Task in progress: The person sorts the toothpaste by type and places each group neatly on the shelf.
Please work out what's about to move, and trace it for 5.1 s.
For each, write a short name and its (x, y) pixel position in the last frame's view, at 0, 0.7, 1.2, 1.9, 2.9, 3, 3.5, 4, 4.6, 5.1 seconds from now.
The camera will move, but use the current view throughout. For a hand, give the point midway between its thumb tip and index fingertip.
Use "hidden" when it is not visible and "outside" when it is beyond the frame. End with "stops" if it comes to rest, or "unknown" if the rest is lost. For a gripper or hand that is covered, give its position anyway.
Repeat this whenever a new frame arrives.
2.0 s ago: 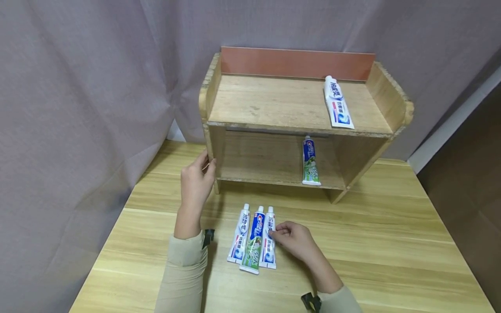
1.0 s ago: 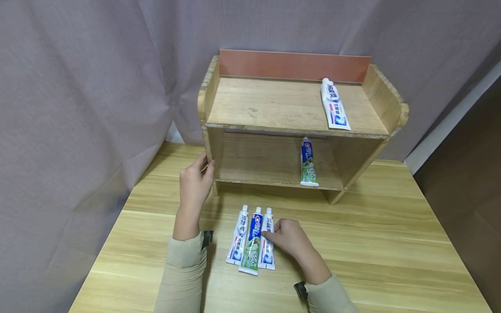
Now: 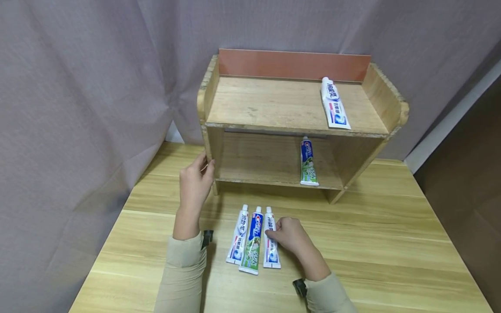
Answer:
white and blue toothpaste tube: (271, 239) (272, 240) (272, 239) (273, 239) (272, 239) (273, 239) (274, 234) (274, 231) (276, 227) (276, 225)
right hand: (279, 234) (280, 233) (280, 233) (280, 232) (280, 231) (280, 231) (281, 226) (282, 225) (284, 222) (284, 219)

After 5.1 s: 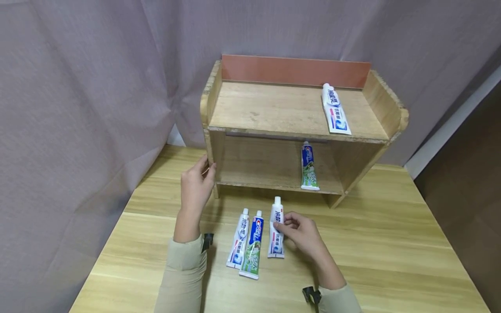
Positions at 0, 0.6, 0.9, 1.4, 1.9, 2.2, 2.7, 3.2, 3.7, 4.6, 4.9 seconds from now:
white and blue toothpaste tube: (276, 229) (278, 227) (279, 228) (280, 225) (281, 222) (282, 220) (284, 216) (285, 213) (286, 211) (286, 206) (287, 205)
right hand: (284, 223) (286, 221) (287, 222) (288, 220) (290, 217) (291, 215) (293, 211) (294, 209) (295, 207) (295, 203) (295, 202)

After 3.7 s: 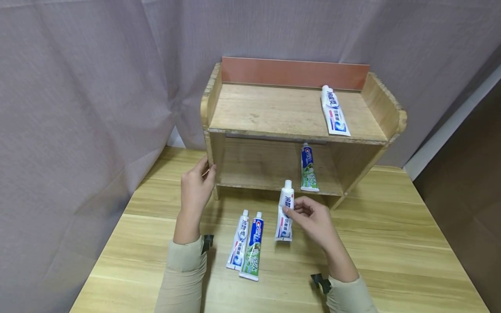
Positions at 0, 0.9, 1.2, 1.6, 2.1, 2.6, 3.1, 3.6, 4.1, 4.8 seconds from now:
white and blue toothpaste tube: (286, 212) (286, 207) (287, 206) (286, 204) (287, 200) (289, 195) (291, 193) (291, 191) (292, 188) (293, 184)
right hand: (294, 208) (295, 204) (295, 203) (295, 202) (296, 198) (299, 194) (301, 191) (300, 189) (302, 187) (301, 182)

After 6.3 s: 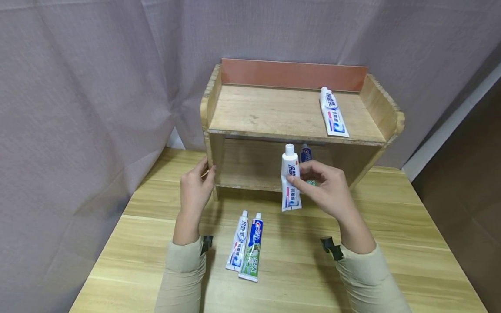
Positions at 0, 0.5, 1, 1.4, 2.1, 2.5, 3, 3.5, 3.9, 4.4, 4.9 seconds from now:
white and blue toothpaste tube: (290, 179) (290, 174) (290, 168) (290, 162) (289, 150) (287, 148) (288, 139) (287, 134) (288, 125) (285, 116) (285, 107)
right hand: (300, 177) (299, 173) (299, 167) (299, 162) (297, 149) (297, 146) (297, 136) (296, 132) (297, 121) (293, 111) (293, 102)

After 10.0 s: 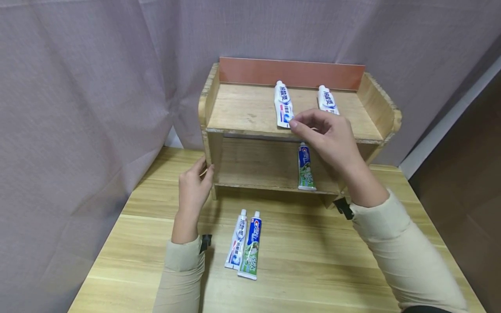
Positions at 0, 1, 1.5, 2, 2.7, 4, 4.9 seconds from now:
right hand: (300, 124) (300, 157) (298, 169) (294, 183) (287, 199) (276, 217) (272, 225)

